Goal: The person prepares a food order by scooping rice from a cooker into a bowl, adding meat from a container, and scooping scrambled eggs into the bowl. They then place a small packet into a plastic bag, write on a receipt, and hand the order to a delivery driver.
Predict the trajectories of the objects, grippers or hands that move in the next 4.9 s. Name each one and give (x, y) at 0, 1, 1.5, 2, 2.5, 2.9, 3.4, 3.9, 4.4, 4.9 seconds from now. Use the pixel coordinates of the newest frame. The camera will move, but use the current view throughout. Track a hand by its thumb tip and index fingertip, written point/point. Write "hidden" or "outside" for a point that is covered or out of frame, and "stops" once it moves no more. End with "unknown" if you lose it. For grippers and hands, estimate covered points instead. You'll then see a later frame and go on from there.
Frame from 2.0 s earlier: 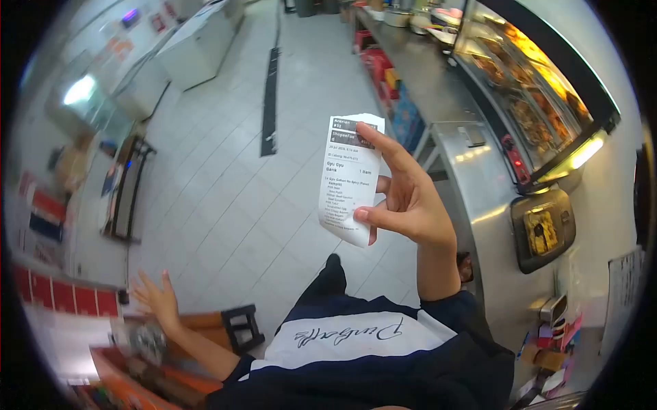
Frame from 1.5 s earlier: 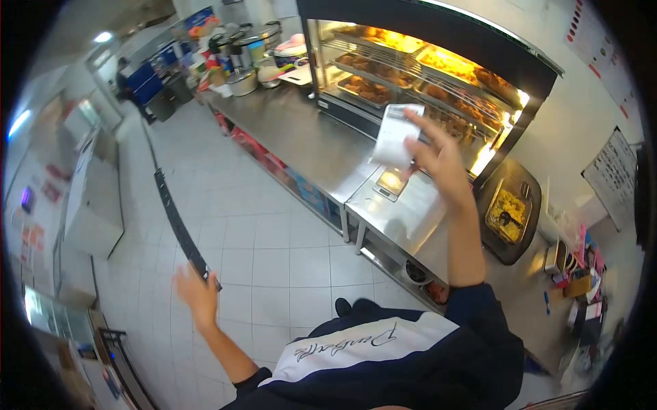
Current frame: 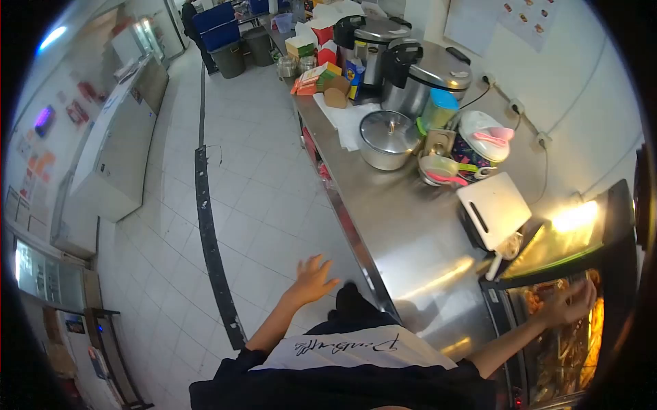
clear plastic bowl sleeve: hidden hidden (313, 22) (313, 22) (313, 22) (302, 17) (299, 22) (287, 20) (288, 23) (290, 28)
stack of blue paper bowls: hidden hidden hidden (293, 7) (309, 21) (303, 11) (307, 17) (307, 17) (300, 26) (296, 25)
left hand: (339, 283)/(329, 261) (223, 71)/(239, 67) (258, 36)/(266, 43) (268, 16)/(278, 19) (289, 14)/(292, 18) (295, 18)/(298, 20) (293, 21)/(297, 23) (283, 5)/(286, 6) (282, 18)/(284, 16) (288, 29)/(299, 23)
right hand: (587, 281)/(591, 276) (224, 86)/(222, 80) (311, 39)/(316, 41) (263, 23)/(265, 17) (313, 22)/(315, 21) (284, 17)/(286, 17) (295, 20)/(296, 22) (305, 26)/(310, 25) (291, 36)/(292, 39) (291, 34)/(294, 35)

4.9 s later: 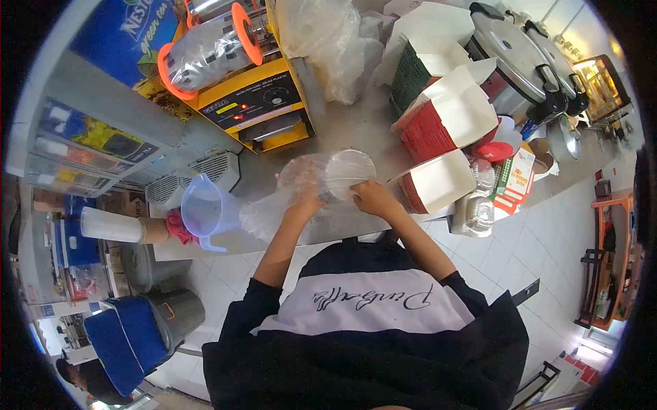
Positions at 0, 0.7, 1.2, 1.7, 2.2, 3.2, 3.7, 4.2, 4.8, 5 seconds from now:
clear plastic bowl sleeve: (301, 195) (318, 193) (310, 199) (315, 195) (293, 204) (300, 193) (316, 183) (324, 179) (307, 185) (300, 186)
stack of blue paper bowls: (350, 174) (354, 170) (355, 167) (347, 177) (330, 189) (345, 215) (353, 224) (349, 222) (340, 224) (334, 228)
left hand: (326, 202)/(314, 163) (322, 191)/(312, 194) (321, 189)/(318, 188) (329, 185)/(317, 169) (296, 182)/(299, 177) (322, 192)/(321, 186) (340, 197)/(335, 192) (322, 200)/(324, 202) (312, 205)/(306, 202) (333, 209)/(330, 196)
right hand: (354, 197)/(354, 190) (353, 191)/(359, 185) (357, 192)/(354, 185) (345, 202)/(341, 190) (340, 202)/(352, 169) (355, 196)/(352, 179) (366, 199)/(363, 199) (367, 202)/(366, 195) (358, 206)/(367, 195) (346, 220)/(354, 211)

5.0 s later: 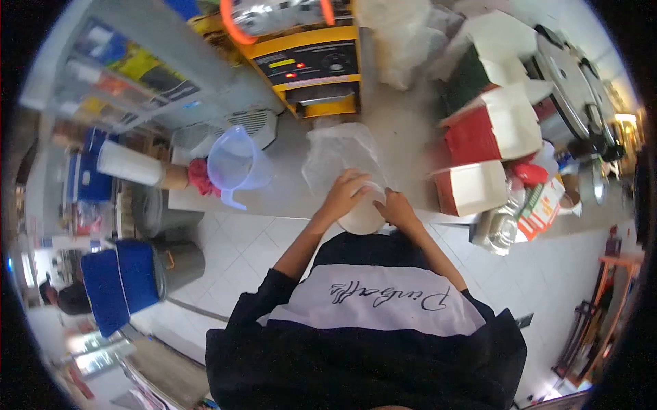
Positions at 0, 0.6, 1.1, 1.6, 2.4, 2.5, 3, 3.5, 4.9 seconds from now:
clear plastic bowl sleeve: (339, 159) (312, 173) (310, 187) (350, 202) (356, 204) (357, 203) (312, 167) (384, 168) (323, 184)
stack of blue paper bowls: (361, 209) (368, 199) (396, 128) (410, 121) stops
blue paper bowl: hidden hidden hidden hidden (415, 110) (421, 102) (395, 169) stops
plastic bag of lids: (398, 37) (398, 37) (398, 37) (398, 37) (398, 37) (398, 37) (398, 37) (398, 37) (407, 20)
left hand: (368, 189)/(368, 176) (330, 176)/(329, 177) (333, 196)/(306, 177) (344, 185)/(337, 162) (352, 205)/(352, 189) (352, 204)/(354, 188) (305, 170)/(306, 161) (369, 151)/(392, 149) (338, 169)/(315, 160)
right hand: (378, 203)/(387, 196) (394, 183)/(396, 176) (404, 147)/(406, 145) (346, 195)/(344, 176) (407, 130)/(408, 126) (407, 124)/(410, 119) (385, 204)/(390, 182) (385, 193)/(393, 181) outside

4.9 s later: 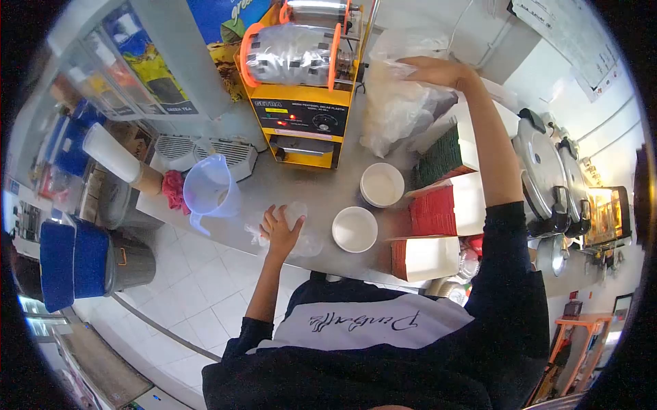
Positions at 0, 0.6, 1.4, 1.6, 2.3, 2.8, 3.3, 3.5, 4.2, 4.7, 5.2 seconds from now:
clear plastic bowl sleeve: (287, 231) (287, 239) (267, 242) stops
plastic bag of lids: (400, 97) (396, 89) (409, 86) (414, 87) (421, 81) (440, 87) (444, 92) (447, 94) (447, 93) (416, 92) (385, 113)
round translucent plastic lid: hidden hidden hidden hidden hidden hidden hidden hidden (492, 157) (394, 213) (318, 250)
left hand: (303, 220)/(284, 207) (300, 231)/(281, 219) (396, 148)/(376, 120) (401, 130)/(378, 101) (397, 123)/(369, 93) (382, 108)/(373, 92) (386, 113)/(377, 91) (400, 121)/(391, 103) (382, 120)/(379, 119) (368, 146)/(368, 118) (324, 198)/(329, 188)
right hand: (403, 76)/(400, 59) (392, 54)/(384, 62) (373, 86)/(381, 77) (380, 86)/(387, 77) (388, 76)/(392, 67) (398, 76)/(403, 65) (408, 83)/(413, 71) (407, 71)/(411, 58) (477, 129)/(477, 126) (221, 300)/(224, 294) (182, 352)/(189, 349)

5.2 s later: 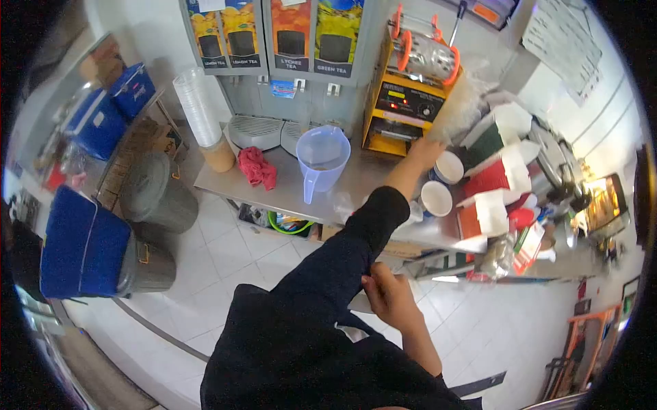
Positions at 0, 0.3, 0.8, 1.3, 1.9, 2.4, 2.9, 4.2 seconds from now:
clear plastic bowl sleeve: (344, 207) (344, 207) (344, 207) (344, 207) (344, 207) (419, 253) (522, 338) (594, 324)
blue paper bowl: (435, 199) (435, 199) (435, 199) (435, 199) (435, 199) (435, 199) (473, 277) (584, 315)
round translucent plastic lid: (413, 212) (413, 212) (413, 212) (413, 212) (415, 212) (414, 258) (481, 364) (578, 340)
left hand: (437, 155)/(439, 149) (442, 109)/(441, 114) (461, 3)/(471, 7) (458, 112)/(462, 121) (361, 159)/(365, 166) (419, 186)/(412, 169) (464, 273)/(463, 272) (586, 314)/(584, 318)
right hand: (358, 284)/(368, 276) (342, 288)/(343, 280) (274, 222)/(271, 208) (264, 166)/(271, 161) (386, 212)/(417, 195) (411, 276)/(416, 275) (504, 350)/(501, 352) (584, 330)/(587, 322)

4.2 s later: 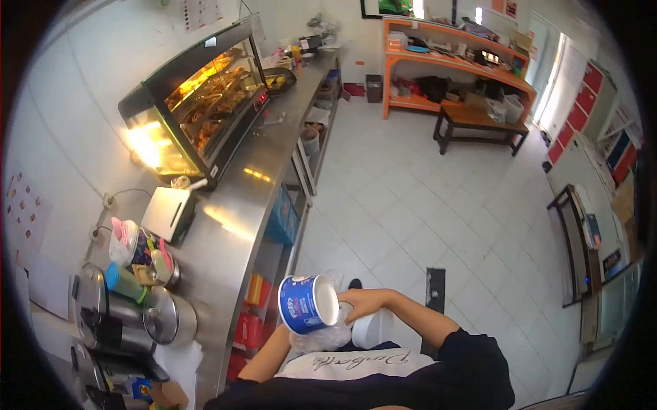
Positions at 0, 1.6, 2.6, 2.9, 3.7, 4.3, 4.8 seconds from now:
clear plastic bowl sleeve: (323, 333) (426, 129) (372, 55) (374, 32) hidden hidden hidden
blue paper bowl: (308, 303) (351, 50) (343, 42) (351, 39) (366, 44) stops
round translucent plastic lid: (373, 328) (362, 61) (349, 50) (355, 47) (366, 50) (370, 50) (371, 49)
plastic bag of boxed food: (396, 39) (396, 39) (396, 39) (396, 39) (394, 40) (393, 35) (393, 7)
left hand: (308, 290)/(324, 286) (354, 54)/(356, 56) (344, 43)/(346, 47) (351, 40)/(353, 44) (366, 43)/(365, 48) stops
right hand: (347, 319)/(327, 304) (423, 134)/(424, 137) (373, 58)/(373, 58) (378, 36)/(379, 32) (392, 36)/(393, 39) (393, 34)/(395, 33) outside/(398, 0)

